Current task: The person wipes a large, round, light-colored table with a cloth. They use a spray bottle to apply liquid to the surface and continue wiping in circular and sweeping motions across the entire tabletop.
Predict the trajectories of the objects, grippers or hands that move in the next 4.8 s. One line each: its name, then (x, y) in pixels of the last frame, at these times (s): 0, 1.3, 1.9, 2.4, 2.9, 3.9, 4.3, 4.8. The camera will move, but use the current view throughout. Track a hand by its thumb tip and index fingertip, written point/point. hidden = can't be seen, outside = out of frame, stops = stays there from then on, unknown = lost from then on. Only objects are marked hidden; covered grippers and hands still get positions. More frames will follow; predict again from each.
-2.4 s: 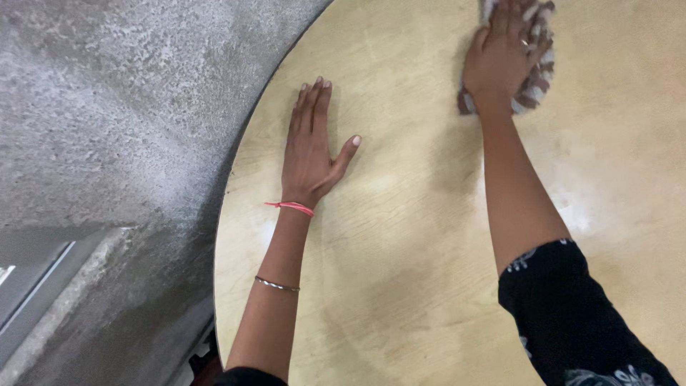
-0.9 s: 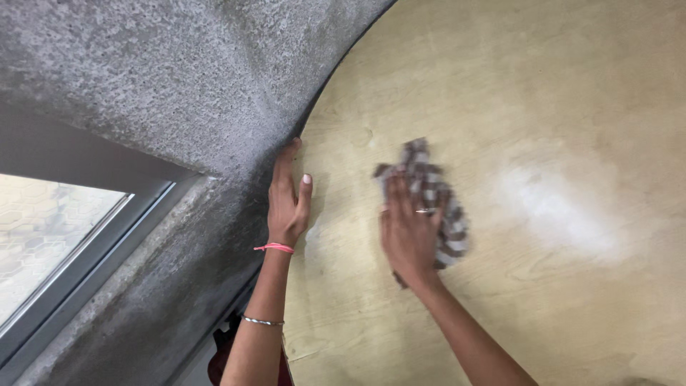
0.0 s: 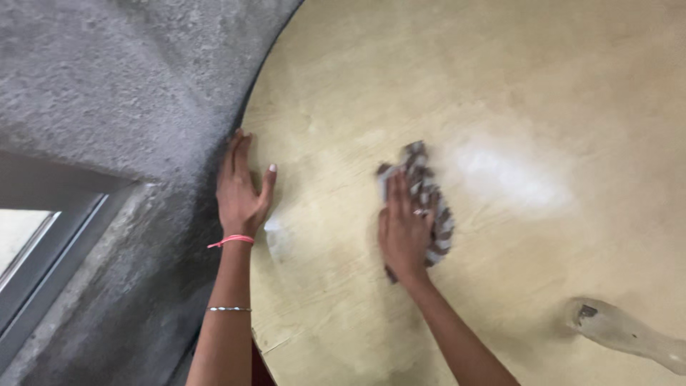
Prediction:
brown and white striped cloth: (416, 210) (376, 258) (281, 187) (342, 303) (301, 227) (349, 283) (455, 338) (303, 326)
left hand: (274, 167)/(248, 136) (201, 168)/(206, 150) (225, 265)/(205, 233) (223, 273)/(221, 241) (210, 307)/(214, 265) outside/(284, 376) outside/(277, 383) outside
right hand: (386, 211)/(396, 179) (345, 263)/(348, 230) (252, 205)/(234, 177) (321, 331)/(290, 310) (274, 249)/(251, 223) (322, 301)/(303, 275) (424, 346)/(423, 313) (282, 352)/(253, 337)

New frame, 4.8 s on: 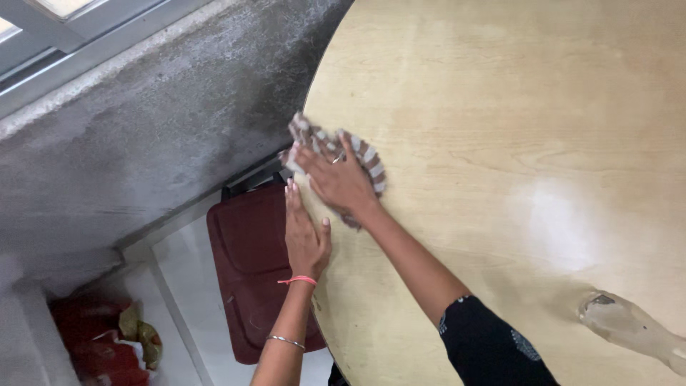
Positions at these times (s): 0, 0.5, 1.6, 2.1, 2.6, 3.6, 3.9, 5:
brown and white striped cloth: (338, 166) (506, 159) (496, 195) (368, 201) (498, 235) (496, 287) (388, 288) (387, 308)
left hand: (323, 214)/(293, 185) (318, 214)/(303, 182) (318, 212)/(311, 182) (320, 214)/(313, 184) (327, 215)/(310, 186) (323, 213)/(307, 185) (289, 212)/(267, 196) (285, 260)/(278, 240)
right hand: (310, 177)/(295, 150) (480, 148)/(501, 119) (472, 185)/(491, 156) (343, 206)/(335, 177) (477, 217)/(499, 196) (473, 270)/(493, 247) (366, 298)/(355, 270) (368, 324)/(350, 298)

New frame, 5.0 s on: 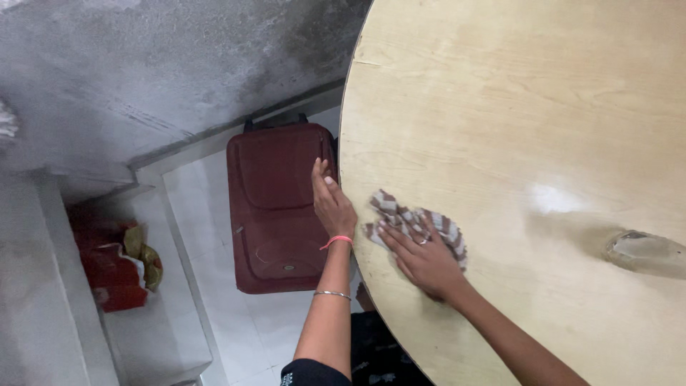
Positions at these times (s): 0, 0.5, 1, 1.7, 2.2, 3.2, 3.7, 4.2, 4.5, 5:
brown and white striped cloth: (418, 241) (433, 155) (477, 232) (524, 162) (433, 195) (635, 335) (629, 305) (608, 213) outside (653, 311)
clear spray bottle with blue nozzle: (652, 254) (652, 254) (652, 254) (652, 254) (652, 254) (652, 254) (617, 253) (521, 219) (556, 225) (556, 225)
left hand: (326, 176)/(319, 158) (337, 174)/(334, 158) (334, 173)/(334, 158) (336, 176)/(337, 163) (376, 186)/(382, 158) (584, 271)/(578, 219) (614, 251)/(625, 218) (532, 228)/(499, 199) (553, 281)/(560, 270) (606, 263)/(618, 231)
right hand: (396, 256)/(383, 227) (405, 162)/(397, 131) (450, 225)/(461, 196) (499, 149)/(512, 118) (404, 201)/(401, 168) (597, 330)/(605, 299) (591, 307)/(595, 274) (575, 214)/(575, 182) outside (610, 304)/(621, 273)

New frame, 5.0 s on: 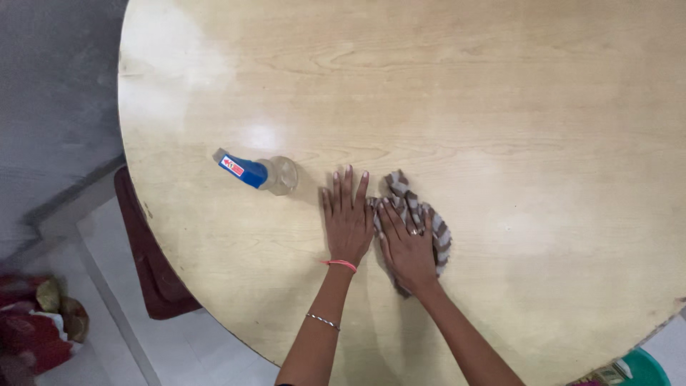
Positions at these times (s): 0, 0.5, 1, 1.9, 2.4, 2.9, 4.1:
brown and white striped cloth: (413, 231) (532, 227) (411, 203) (412, 200) (445, 179) (421, 258) (413, 243)
left hand: (367, 200)/(361, 170) (368, 204)/(357, 175) (367, 204)/(360, 175) (369, 199)/(361, 170) (369, 205)/(361, 176) (369, 211)/(358, 181) (373, 218)/(360, 187)
right hand: (381, 235)/(382, 206) (513, 211)/(531, 188) (386, 208)/(382, 179) (385, 203)/(384, 175) (419, 171)/(426, 143) (392, 251)/(401, 222) (387, 241)/(385, 211)

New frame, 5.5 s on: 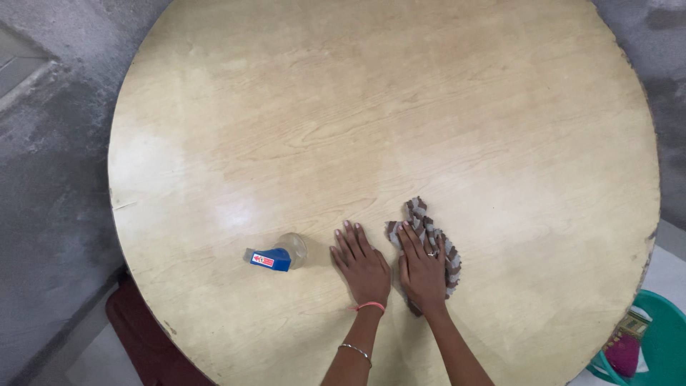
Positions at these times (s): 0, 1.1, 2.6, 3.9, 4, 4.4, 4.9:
brown and white striped cloth: (426, 253) (449, 246) (389, 202) (374, 182) (375, 182) (464, 199) (431, 251)
right hand: (402, 254)/(402, 227) (426, 239)/(433, 213) (366, 217)/(355, 187) (355, 203)/(338, 184) (356, 198)/(339, 178) (436, 198)/(435, 173) (407, 258)/(392, 239)

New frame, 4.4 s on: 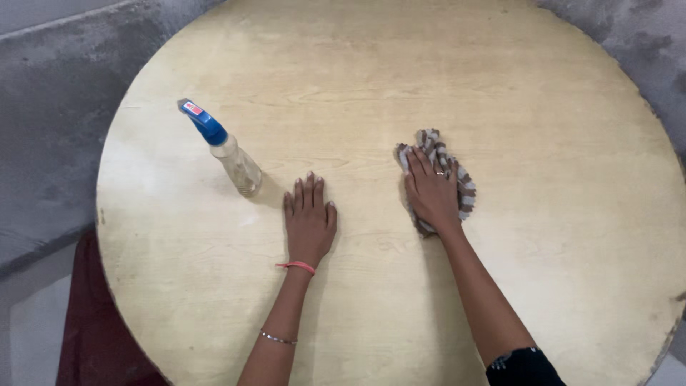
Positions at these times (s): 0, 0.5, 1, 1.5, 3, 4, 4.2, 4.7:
brown and white striped cloth: (436, 182) (388, 221) (448, 203) (423, 206) (406, 211) (459, 248) (430, 250) (486, 224)
left hand: (330, 201)/(319, 176) (335, 200)/(322, 176) (338, 194)/(324, 171) (334, 194)/(321, 170) (341, 207)/(347, 180) (364, 207)/(357, 178) (369, 205)/(364, 177) (378, 209)/(379, 183)
right hand: (407, 173)/(411, 148) (360, 222)/(349, 197) (419, 193)/(423, 167) (393, 202)/(388, 175) (380, 207)/(375, 180) (426, 233)/(430, 202) (401, 243)/(401, 213) (461, 208)/(467, 182)

